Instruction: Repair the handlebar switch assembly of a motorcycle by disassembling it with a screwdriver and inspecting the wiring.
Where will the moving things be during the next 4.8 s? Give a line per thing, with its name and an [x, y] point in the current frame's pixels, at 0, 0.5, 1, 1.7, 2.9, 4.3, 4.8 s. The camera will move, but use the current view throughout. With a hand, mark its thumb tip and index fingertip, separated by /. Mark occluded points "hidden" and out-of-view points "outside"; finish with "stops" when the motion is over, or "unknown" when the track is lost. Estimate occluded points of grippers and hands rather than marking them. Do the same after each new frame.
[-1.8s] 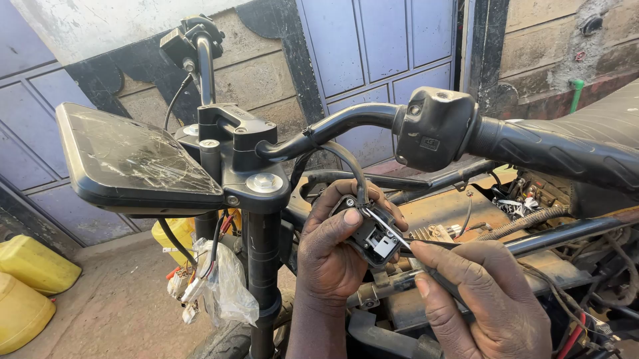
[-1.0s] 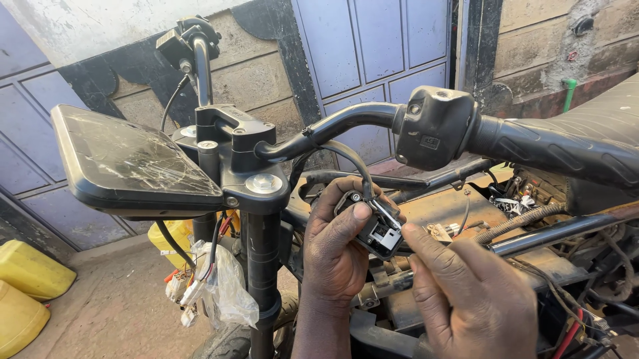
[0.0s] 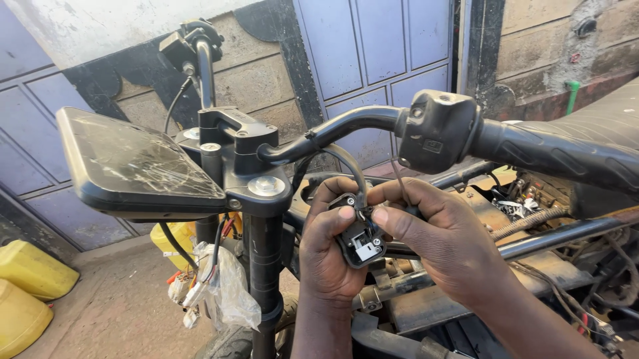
black switch housing half with wires: [359, 235] [349, 230] [356, 226] [370, 216] [362, 206] [357, 209] [358, 211]
black-handled screwdriver: [408, 202] [393, 192] [383, 178] hidden [406, 198] [396, 208] [405, 192]
left hand: [348, 213]/[352, 190] [341, 209]/[349, 187] [347, 203]/[352, 187] [365, 200]/[354, 185] [375, 204]/[354, 184] [369, 202]/[360, 188] [368, 212]/[357, 185]
right hand: [378, 216]/[366, 202] [364, 207]/[365, 207] [367, 195]/[367, 198] [381, 192]/[372, 193] [381, 196]/[374, 189] [372, 196]/[364, 186] [378, 190]/[376, 196]

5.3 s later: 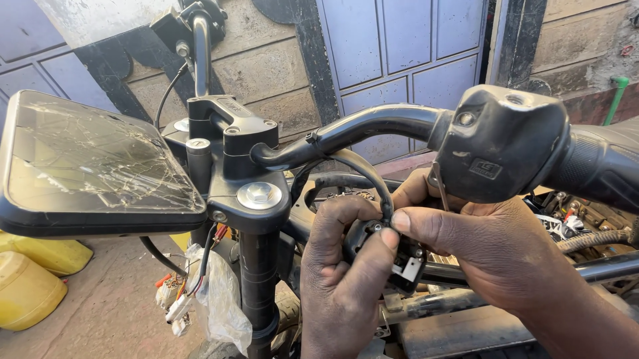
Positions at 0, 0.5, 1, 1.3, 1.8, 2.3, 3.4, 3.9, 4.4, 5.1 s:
black switch housing half with wires: [395, 257] [392, 282] [392, 287] [380, 293] [367, 284] [352, 281] [343, 262] [329, 269] [338, 269] [328, 271]
black-handled screwdriver: [444, 201] [449, 237] [447, 270] [438, 251] [412, 196] [388, 191] hidden [418, 204] [445, 213] [400, 261]
left hand: [386, 236]/[377, 221] [373, 234]/[363, 226] [372, 238]/[380, 242] [358, 238]/[360, 220] [385, 282]/[347, 229] [349, 276]/[337, 222] [377, 283]/[318, 197] [353, 278]/[330, 241] [356, 281]/[339, 236] [355, 273]/[330, 233]
right hand: [400, 220]/[391, 222] [462, 235]/[447, 258] [450, 285]/[459, 295] [436, 258]/[397, 269] [374, 221]/[354, 204] [374, 225]/[369, 227] [359, 225]/[362, 224] [375, 237]/[351, 214] [380, 244]/[360, 209] [357, 246]/[359, 210]

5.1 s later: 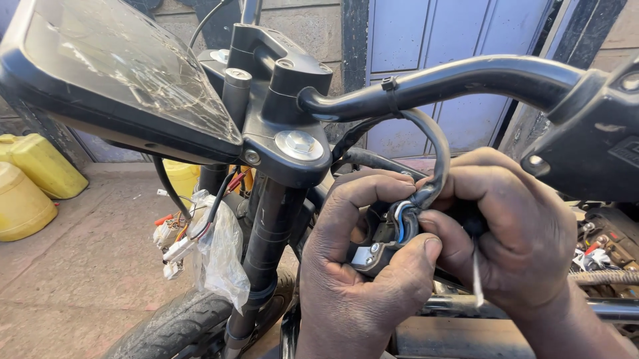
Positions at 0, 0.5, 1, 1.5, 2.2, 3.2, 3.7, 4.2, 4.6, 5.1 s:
black switch housing half with wires: [387, 237] [396, 247] [395, 245] [400, 246] [399, 243] [413, 249] [402, 248] [403, 241] [396, 243] [396, 244]
black-handled screwdriver: [475, 244] [517, 252] [509, 235] [530, 187] [528, 202] [522, 210] [506, 210] [491, 203] [463, 226] [475, 251]
left hand: [428, 245]/[409, 192] [432, 269]/[413, 203] [433, 261]/[421, 209] [443, 257]/[427, 207] [443, 251]/[420, 210] [458, 264]/[427, 207] [441, 252]/[418, 216] [438, 258]/[419, 227] [433, 259]/[414, 219] [429, 259]/[413, 222]
right hand: [427, 217]/[430, 179] [449, 221]/[453, 206] [448, 223]/[447, 231] [455, 192]/[452, 220] [449, 224]/[449, 224] [425, 223]/[459, 227] [441, 230]/[442, 227] [458, 233]/[442, 209] [497, 277]/[472, 215] [493, 263]/[443, 210]

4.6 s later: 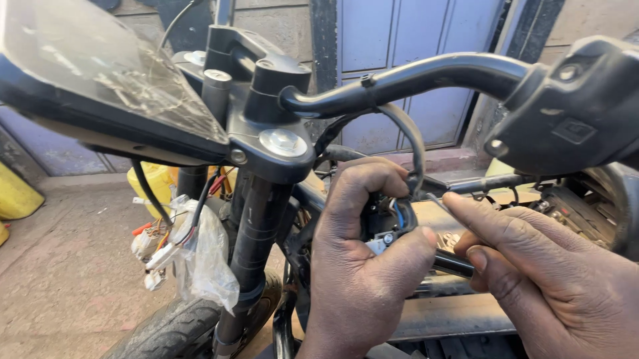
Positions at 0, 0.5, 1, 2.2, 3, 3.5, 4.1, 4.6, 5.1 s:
black switch housing half with wires: [387, 223] [387, 225] [388, 225] [394, 223] [394, 225] [399, 218] [402, 219] [397, 222] [392, 224]
black-handled screwdriver: [443, 206] [455, 229] [459, 232] [462, 229] [414, 200] [467, 236] [460, 184] [448, 181] [445, 178]
right hand: [476, 249]/[451, 195] [471, 238]/[424, 195] [469, 231]/[421, 197] [478, 236]/[432, 189] [476, 252]/[425, 196] [470, 247]/[446, 205] [422, 202]/[424, 191] [430, 207]/[420, 191] [416, 213]/[411, 188]

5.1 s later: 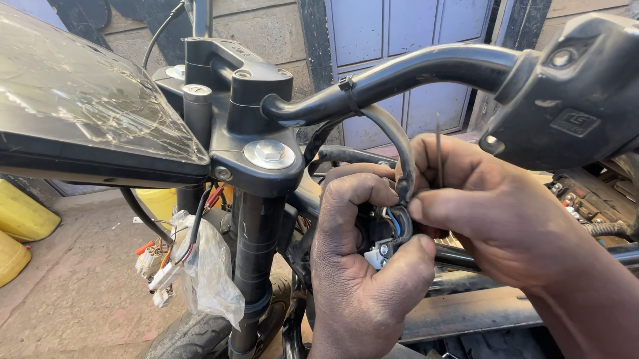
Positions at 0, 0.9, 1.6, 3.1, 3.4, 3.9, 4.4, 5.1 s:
black switch housing half with wires: [385, 233] [417, 233] [421, 238] [418, 259] [425, 265] [462, 256] [477, 223] [457, 132]
black-handled screwdriver: [440, 177] [486, 189] [491, 174] [483, 350] [487, 353] [480, 350] hidden hidden
left hand: [422, 244]/[392, 203] [448, 243]/[407, 170] [430, 237]/[403, 189] [434, 245]/[399, 208] [436, 246]/[403, 215] [488, 300]/[436, 188] [414, 231]/[429, 168] [491, 166]/[462, 120]
right hand: [413, 217]/[404, 191] [447, 211]/[428, 197] [445, 188]/[408, 166] outside/[461, 356] outside/[462, 357] outside/[454, 349] outside outside

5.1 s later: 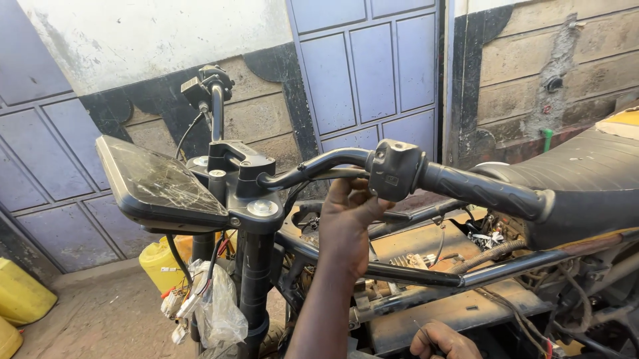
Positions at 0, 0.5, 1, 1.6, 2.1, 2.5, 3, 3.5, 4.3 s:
black switch housing half with wires: [367, 185] [407, 138] [406, 142] [395, 137] [389, 139] [393, 137] [390, 137] [397, 140] [400, 142]
black-handled screwdriver: hidden [526, 259] [405, 112] [430, 117] [428, 121] [430, 118] [432, 119] [426, 115] hidden
black switch housing half with logo: [395, 170] [395, 171] [387, 170] [390, 171] [391, 172] [392, 172] [391, 172] [388, 173] [380, 168]
left hand: [388, 203]/[369, 179] [391, 187]/[374, 166] [385, 191]/[372, 168] [375, 185]/[373, 169] [385, 192]/[374, 172] [383, 189]/[376, 167] [379, 189]/[378, 171] [375, 193]/[379, 176] [380, 196]/[379, 174]
right hand: [427, 358]/[415, 357] [514, 242]/[498, 241] [396, 127]/[385, 150] [399, 130]/[383, 131] [394, 136]/[376, 133] [405, 134]/[378, 132] [400, 136]/[385, 132] [403, 135]/[385, 141] [373, 172]/[373, 147]

